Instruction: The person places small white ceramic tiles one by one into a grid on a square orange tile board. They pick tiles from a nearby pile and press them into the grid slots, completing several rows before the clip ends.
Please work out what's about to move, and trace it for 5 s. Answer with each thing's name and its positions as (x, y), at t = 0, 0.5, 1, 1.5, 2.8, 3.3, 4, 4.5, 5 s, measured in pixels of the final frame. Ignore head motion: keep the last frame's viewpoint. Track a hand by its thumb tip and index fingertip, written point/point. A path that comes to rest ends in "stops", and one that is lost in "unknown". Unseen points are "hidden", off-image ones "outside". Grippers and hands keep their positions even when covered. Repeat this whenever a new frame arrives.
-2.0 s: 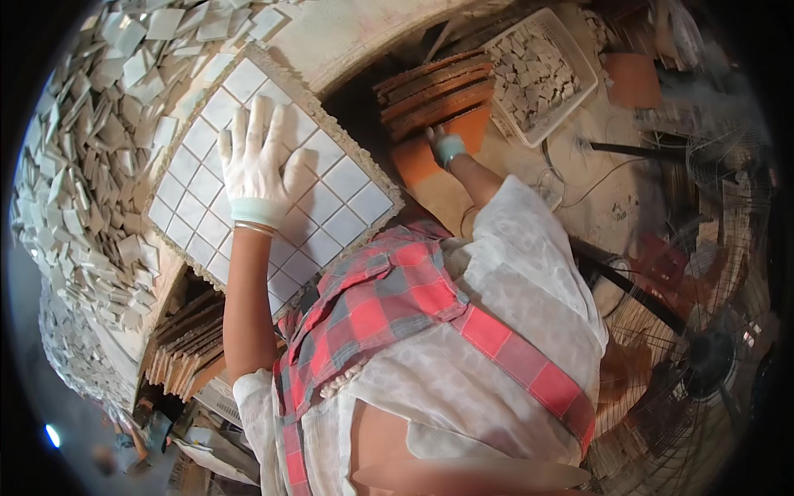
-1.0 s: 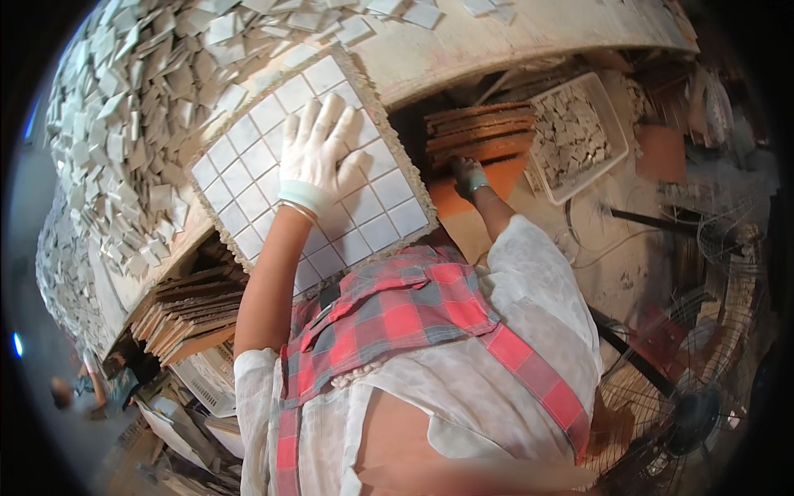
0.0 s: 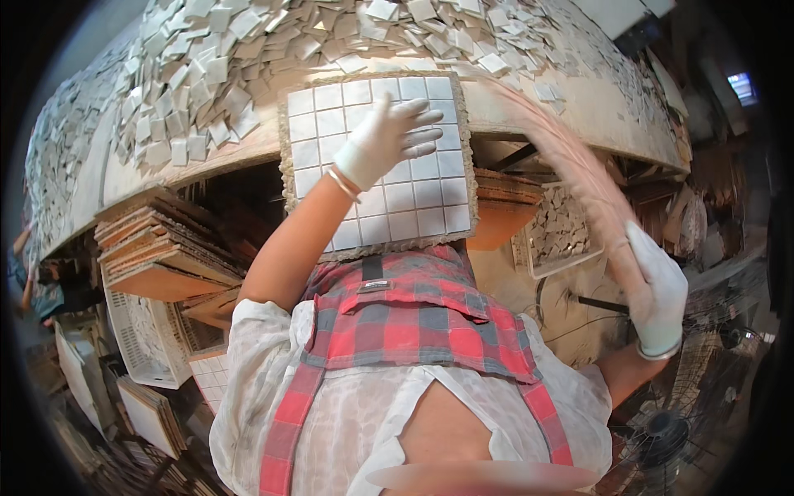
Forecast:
orange grid board: (581, 180) (381, 161) stops
white veined square tile: hidden hidden hidden hidden (310, 94) (336, 88) (339, 87) (332, 95) (332, 95)
pale grey square tile: hidden hidden hidden hidden (381, 166) (410, 139) (449, 106) (443, 117) (447, 116)
white square tile: hidden hidden hidden hidden (348, 151) (345, 151) (379, 170) (377, 164) (337, 176)
left hand: (384, 92)/(431, 104) (274, 234)/(289, 203) (288, 182)/(269, 201) (385, 41)/(361, 13) (289, 84)/(303, 86) (325, 101)/(332, 76) (332, 116)/(344, 91) (372, 178)/(377, 143) (317, 192)/(330, 182)
right hand: (634, 261)/(631, 227) (464, 183)/(447, 169) (448, 69)/(468, 56) (454, 55)/(458, 42) (372, 120)/(372, 116) (357, 156)/(357, 140) (454, 119)/(456, 110) (447, 131)/(440, 121) (389, 159)/(384, 150)

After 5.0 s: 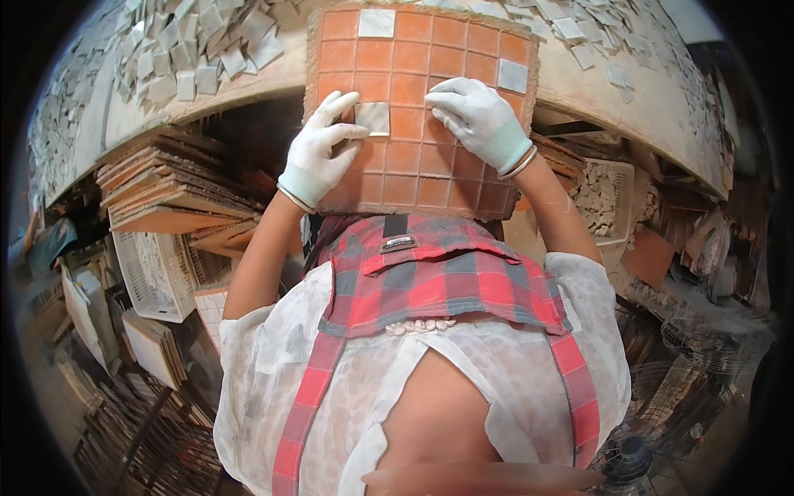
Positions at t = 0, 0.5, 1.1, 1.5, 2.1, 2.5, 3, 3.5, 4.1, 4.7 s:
white square tile: (372, 119) (383, 127) (427, 123) hidden hidden hidden hidden hidden hidden hidden
pale grey square tile: hidden hidden hidden hidden outside (418, 107) (407, 182) (409, 160) stops
left hand: (347, 135)/(363, 126) (321, 118)/(323, 100) (304, 131)/(294, 102) (319, 149)/(299, 117) (322, 151)/(301, 122) (321, 145)/(300, 119) (322, 145)/(302, 120) (303, 130)/(285, 104) outside outside
right hand: (436, 109)/(432, 98) (397, 139)/(404, 127) (450, 115)/(445, 121) (602, 147)/(606, 150) outside (442, 115)/(439, 100) (418, 170)/(419, 156) (420, 172)/(414, 161) outside outside

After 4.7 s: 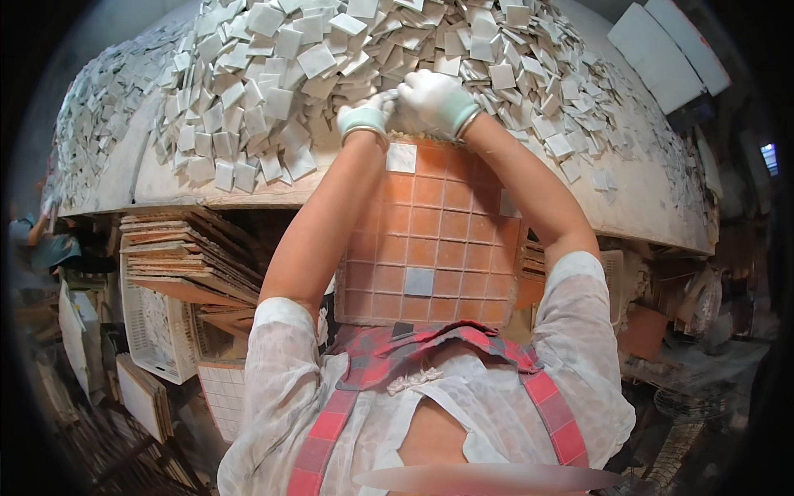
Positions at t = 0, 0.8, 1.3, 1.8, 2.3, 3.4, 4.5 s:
white square tile: hidden hidden (373, 181) (367, 181) (359, 157) (371, 151) hidden
white square tile: hidden hidden hidden (444, 117) (418, 109) (433, 159) (433, 159)
white square tile: hidden hidden hidden hidden hidden (425, 98) (460, 165)
left hand: (379, 94)/(363, 94) (405, 98)/(407, 84) (356, 192)/(353, 181) (367, 193)/(365, 157) (361, 174)/(358, 163) (366, 166)/(370, 158) (396, 122)/(394, 117)
right hand: (409, 102)/(410, 94) (429, 104)/(435, 84) (431, 118)/(435, 111) (443, 99)/(445, 92) (420, 114)/(421, 94) (413, 113)/(431, 95) (462, 123)/(477, 119)

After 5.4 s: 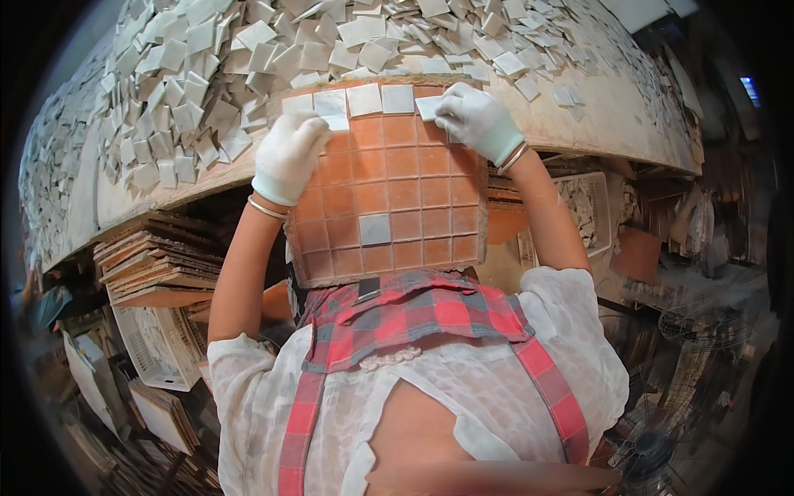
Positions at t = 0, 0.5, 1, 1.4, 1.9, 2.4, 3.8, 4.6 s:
white square tile: (334, 123) (344, 133) (343, 139) (339, 136) (332, 136) stops
pale grey square tile: hidden hidden hidden (404, 50) (455, 97) stops
white square tile: hidden hidden hidden hidden hidden (344, 62) (482, 143) hidden
left hand: (324, 139)/(323, 130) (336, 147)/(344, 126) (336, 152)/(348, 130) (338, 149)/(341, 135) (333, 62)/(346, 49) (329, 65)/(334, 54) (481, 137)/(483, 131) (349, 43)/(350, 34)
right hand: (440, 114)/(443, 107) (366, 107)/(365, 88) (369, 63)/(371, 56) (410, 59)/(419, 54) (453, 106)/(456, 89) (465, 115)/(467, 109) (461, 44)/(446, 51) (424, 81)/(425, 70)

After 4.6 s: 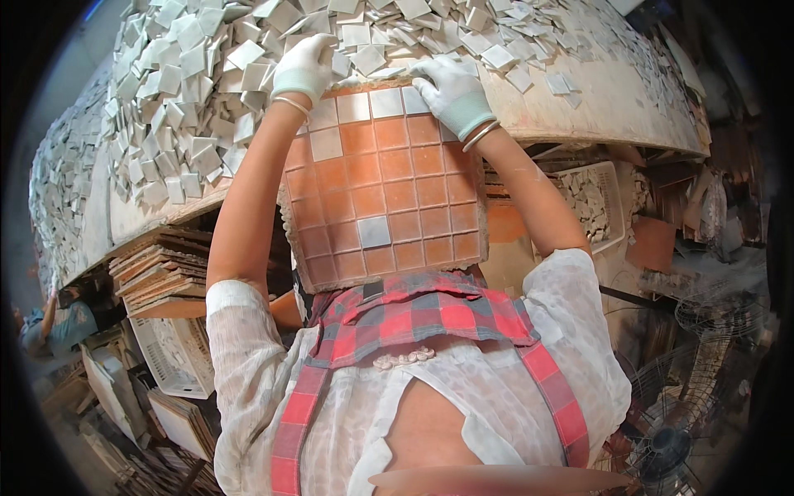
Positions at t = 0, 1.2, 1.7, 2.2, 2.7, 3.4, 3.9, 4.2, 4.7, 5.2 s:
white square tile: (337, 62) (347, 84) (345, 128) (354, 133) stops
white square tile: hidden hidden (403, 47) (388, 132) stops
white square tile: hidden hidden hidden hidden (371, 56) (422, 129) stops
pale grey square tile: hidden hidden hidden hidden hidden hidden hidden (363, 63) (443, 94) (425, 155)
left hand: (337, 53)/(338, 43) (332, 85)/(336, 71) (300, 140)/(292, 104) (347, 143)/(343, 131) (356, 155)/(361, 138) (322, 75)/(321, 62) (327, 81)/(323, 69) (328, 80)/(325, 73) (329, 73)/(330, 70) (340, 55)/(341, 51)
right hand: (412, 83)/(413, 71) (409, 67)/(420, 55) (405, 48)/(414, 46) (401, 138)/(395, 132) (382, 59)/(381, 42) (424, 119)/(421, 113) (349, 76)/(339, 61) (366, 65)/(374, 59) (461, 95)/(458, 94) (426, 135)/(424, 129)

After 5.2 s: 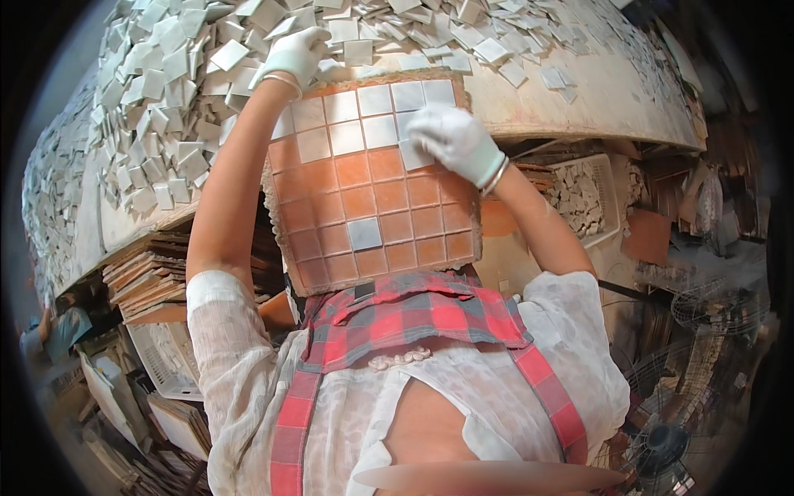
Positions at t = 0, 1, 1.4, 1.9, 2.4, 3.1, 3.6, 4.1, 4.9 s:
pale grey square tile: hidden hidden hidden hidden hidden hidden hidden (479, 42) (490, 87)
left hand: (327, 51)/(329, 46) (356, 65)/(346, 51) (412, 156)/(423, 116) (411, 174)/(437, 144) (401, 174)/(418, 156) (360, 173)/(352, 127) (359, 179)/(353, 133) (356, 174)/(353, 130) (372, 165)/(378, 123)
right hand: (417, 132)/(415, 126) (469, 176)/(466, 172) (482, 83)/(486, 75) (439, 38)/(460, 23) (437, 42)/(443, 41) (518, 7)/(530, 4) (518, 1)/outside (493, 61)/(494, 39) (498, 96)/(499, 86)

